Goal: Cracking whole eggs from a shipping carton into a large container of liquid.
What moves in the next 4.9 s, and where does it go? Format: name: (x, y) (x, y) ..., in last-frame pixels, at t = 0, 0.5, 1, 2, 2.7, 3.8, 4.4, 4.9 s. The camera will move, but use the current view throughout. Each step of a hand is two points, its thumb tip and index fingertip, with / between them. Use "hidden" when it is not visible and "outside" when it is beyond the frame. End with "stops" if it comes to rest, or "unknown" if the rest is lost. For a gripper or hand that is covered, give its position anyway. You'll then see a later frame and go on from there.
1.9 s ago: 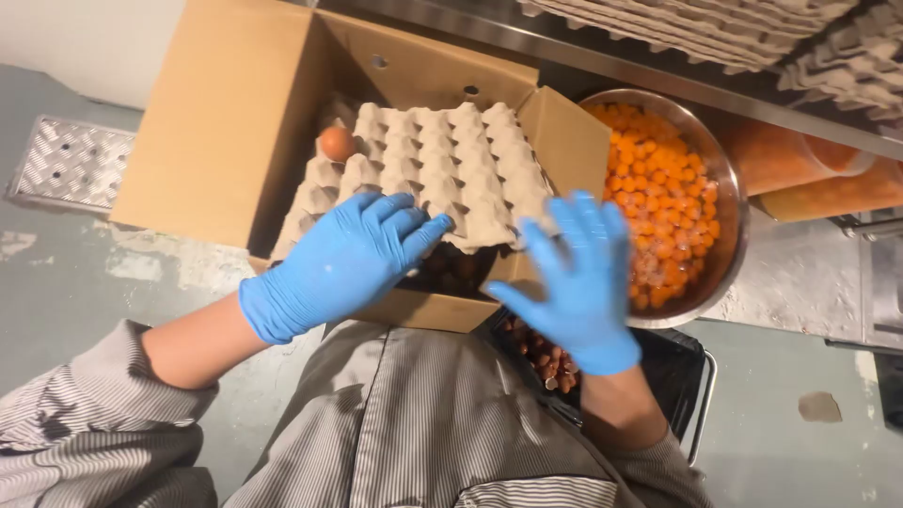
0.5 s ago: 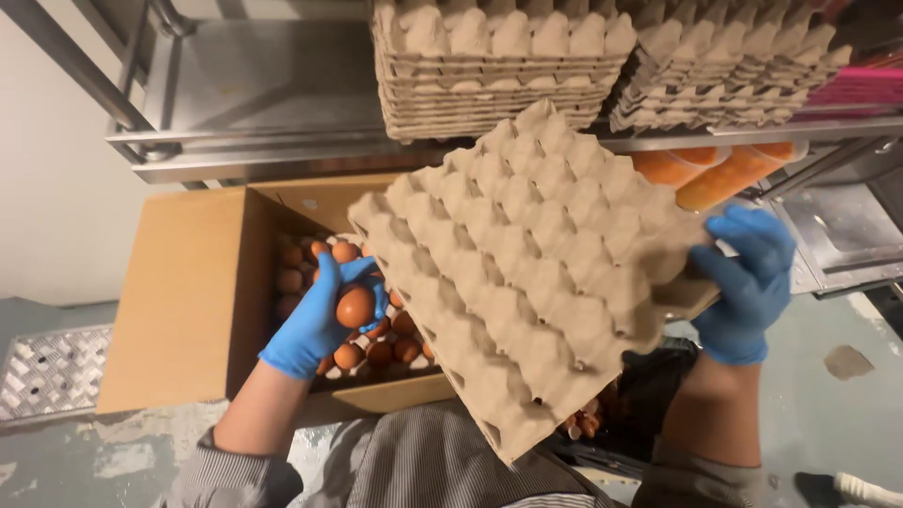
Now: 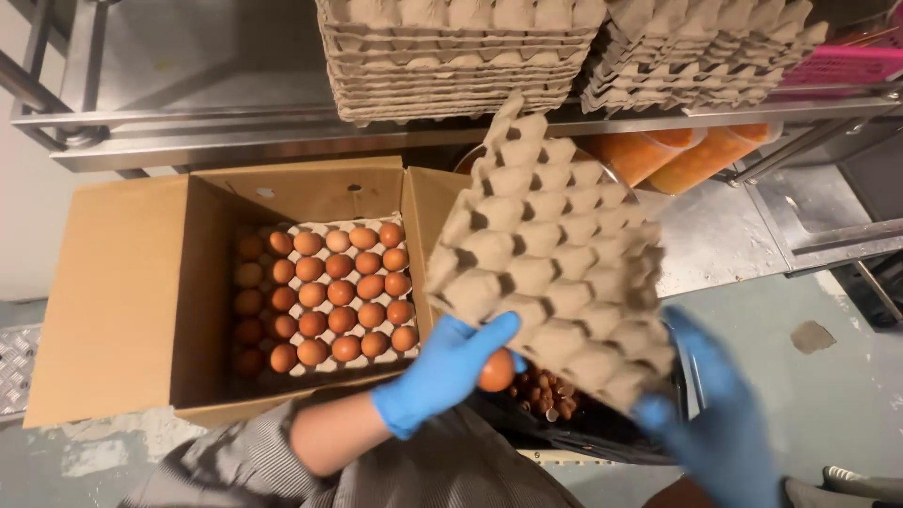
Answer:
gray pulp egg tray: (550, 261) (724, 181) outside hidden hidden hidden hidden hidden
brown egg: (494, 370) (404, 332) (359, 313) (370, 280) (575, 300) (634, 299) hidden hidden
brown egg: (404, 337) (404, 337) (404, 337) (404, 337) (391, 315) (388, 264) (563, 288) (561, 247)
brown egg: (399, 312) (399, 312) (399, 312) (399, 312) (399, 312) hidden hidden (400, 284)
left hand: (509, 319)/(525, 306) (411, 313)/(430, 307) (367, 317)/(373, 291) (381, 292)/(377, 262) (387, 313)/(386, 304) (385, 286)/(380, 264) (433, 256)/(423, 235) (395, 301)/(391, 277)
right hand: (629, 387)/(656, 307) (754, 328)/(787, 321) (605, 47)/(594, 1) unknown

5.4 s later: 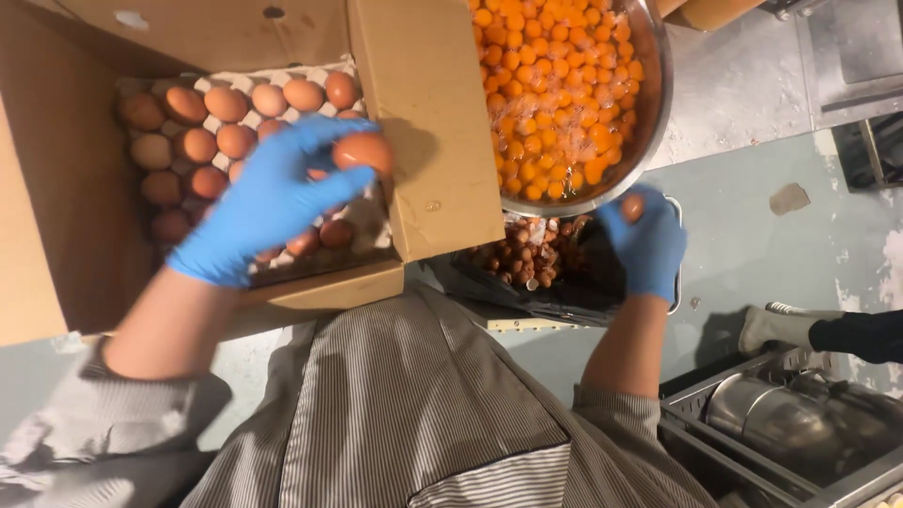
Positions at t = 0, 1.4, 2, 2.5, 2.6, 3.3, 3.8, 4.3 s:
brown egg: (363, 154) (621, 140) hidden hidden hidden hidden hidden hidden
brown egg: hidden (371, 158) (370, 138) (569, 189) (594, 202) (632, 147) hidden hidden
brown egg: (348, 117) (348, 117) (348, 117) (348, 117) (353, 115) (368, 109) (524, 168) (587, 180)
left hand: (375, 177)/(382, 136) (368, 151)/(360, 142) (361, 142)/(356, 118) (522, 194)/(518, 127) (442, 135)/(416, 61) (360, 122)/(356, 96) (514, 189)/(501, 129) (351, 81)/(340, 45)
right hand: (612, 197)/(633, 191) (604, 133)/(623, 128) (621, 225)/(650, 204) (542, 188)/(580, 145) (569, 189)/(596, 164) (612, 140)/(629, 130) (540, 203)/(597, 147) (562, 183)/(586, 167)

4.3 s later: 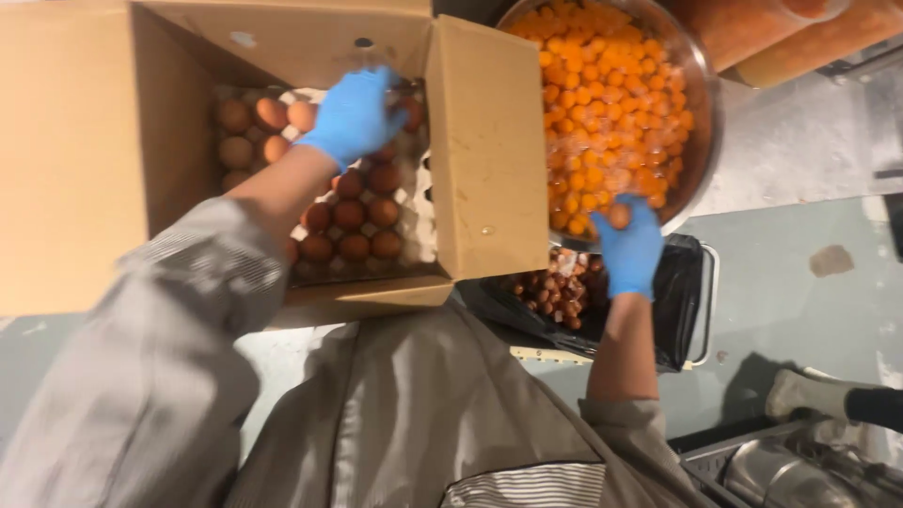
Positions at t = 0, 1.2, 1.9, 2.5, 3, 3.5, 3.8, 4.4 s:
brown egg: (618, 214) (617, 282) hidden hidden hidden hidden hidden hidden
brown egg: (409, 111) (457, 184) (622, 223) (659, 263) hidden hidden hidden hidden
brown egg: (385, 244) hidden hidden (415, 207) (603, 214) (622, 183) (709, 223) hidden
brown egg: (382, 212) (382, 212) (382, 212) hidden hidden (397, 204) (388, 176) (615, 227)
left hand: (407, 108)/(402, 76) (467, 209)/(466, 163) (379, 256)/(397, 245) (409, 228)/(419, 188) (496, 215)/(488, 167) (389, 212)/(384, 199) (394, 197)/(382, 163) (477, 188)/(472, 143)
right hand: (592, 217)/(617, 203) (627, 248)/(679, 221) (601, 218)/(622, 211) (639, 251)/(685, 234) (576, 212)/(600, 194) (604, 180)/(625, 177) (674, 218)/(702, 218) (594, 218)/(617, 202)

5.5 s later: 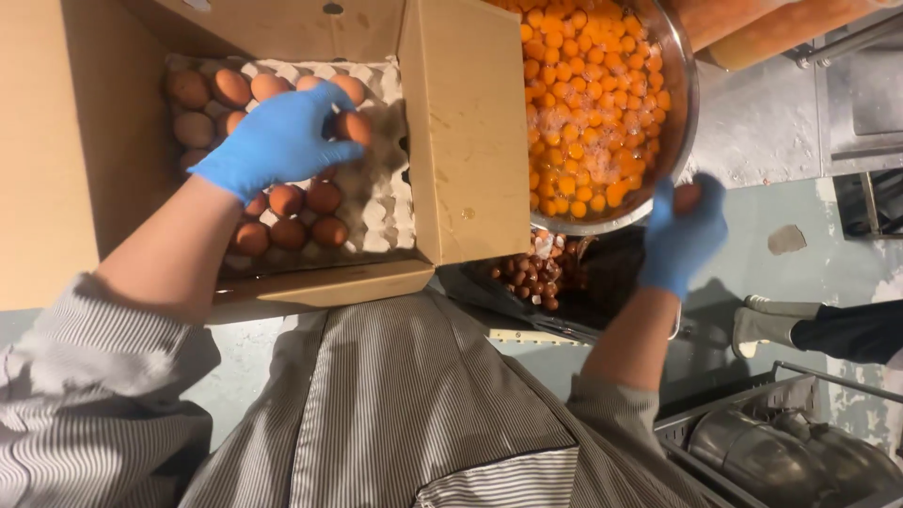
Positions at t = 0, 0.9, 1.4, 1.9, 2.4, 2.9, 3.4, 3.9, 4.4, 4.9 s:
brown egg: (351, 128) (595, 207) (594, 142) (657, 229) hidden hidden hidden hidden hidden hidden
brown egg: (341, 128) (341, 128) (355, 129) (386, 83) (595, 207) (600, 175) hidden hidden hidden hidden
brown egg: (348, 89) (348, 89) (348, 89) (348, 89) (348, 89) (350, 97) (454, 135) (592, 214) (587, 157) hidden
brown egg: (329, 231) (329, 231) (329, 231) (329, 231) (329, 231) (329, 231) hidden hidden hidden (388, 180)
left hand: (355, 155)/(349, 121) (363, 140)/(351, 112) (351, 145)/(350, 115) (392, 108)/(378, 57) (531, 170)/(530, 131) (346, 112)/(344, 75) (448, 160)/(448, 96) (387, 196)/(378, 165) (340, 226)/(335, 217) (389, 207)/(396, 153)
right hand: (654, 179)/(689, 173) (573, 205)/(599, 197) (573, 134)/(596, 137) (639, 220)/(681, 205) (575, 200)/(595, 187) (583, 166)/(601, 168) (595, 214)/(642, 184) (577, 204)/(595, 198) (567, 150)/(588, 147) (618, 221)/(666, 205)

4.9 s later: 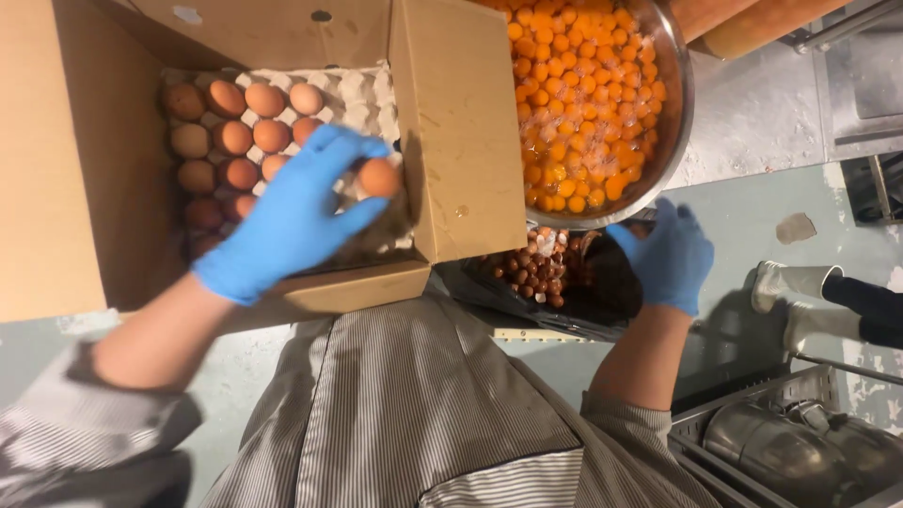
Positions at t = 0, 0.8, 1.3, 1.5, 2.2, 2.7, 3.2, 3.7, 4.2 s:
brown egg: (377, 176) (604, 189) (640, 221) hidden hidden hidden hidden hidden hidden
brown egg: hidden (336, 205) (334, 166) (501, 192) (601, 181) (662, 179) hidden hidden hidden
brown egg: (319, 167) (319, 167) (319, 167) (319, 167) (323, 148) (328, 132) (565, 201) (611, 179) (624, 134)
left hand: (379, 204)/(383, 149) (341, 219)/(318, 185) (338, 194)/(332, 152) (497, 219)/(501, 161) (319, 177)/(304, 159) (333, 161)/(330, 133) (519, 225)/(519, 171) (315, 150)/(309, 137) (311, 131)/(305, 120)
right hand: (615, 211)/(663, 194) (583, 183)/(607, 173) (614, 207)/(651, 200) (581, 220)/(633, 178) (583, 175)/(612, 165) (624, 172)/(655, 173) (538, 205)/(576, 173) (588, 176)/(617, 166) (602, 127)/(634, 122)

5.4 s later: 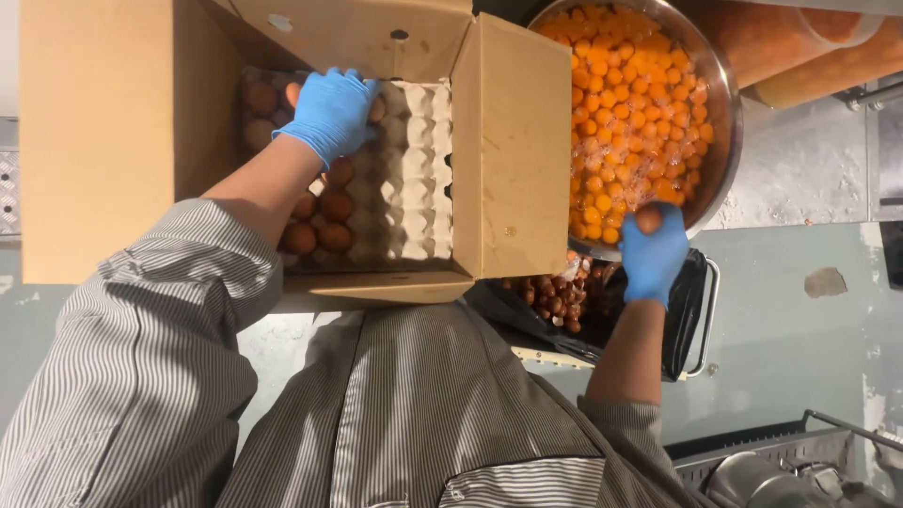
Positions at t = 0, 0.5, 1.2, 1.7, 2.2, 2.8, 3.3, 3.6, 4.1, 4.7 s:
brown egg: (648, 220) (650, 255) hidden hidden hidden hidden hidden hidden hidden hidden
pale brown egg: (374, 109) (405, 76) (631, 238) (696, 210) hidden hidden hidden hidden hidden hidden
brown egg: hidden hidden hidden (329, 99) (593, 234) (632, 227) (709, 223) (619, 276) hidden hidden
brown egg: (359, 133) (359, 133) (359, 133) (359, 133) (359, 133) (359, 133) (396, 111) (417, 98) (626, 227) (646, 181)
left hand: (370, 127)/(364, 91) (411, 98)/(405, 60) (364, 111)/(341, 94) (321, 107)/(307, 89) (579, 246)/(573, 208) (346, 117)/(328, 99) (325, 136)/(322, 132) (399, 116)/(394, 99) (528, 204)/(529, 160) (299, 118)/(285, 96)
right hand: (627, 213)/(646, 208) (631, 245)/(667, 246) (609, 230)/(630, 222) (672, 196)/(682, 209) (582, 233)/(635, 198) (610, 222)/(637, 218) (680, 202)/(713, 206) (650, 255)/(703, 240) (601, 218)/(618, 202) (626, 178)/(650, 172)

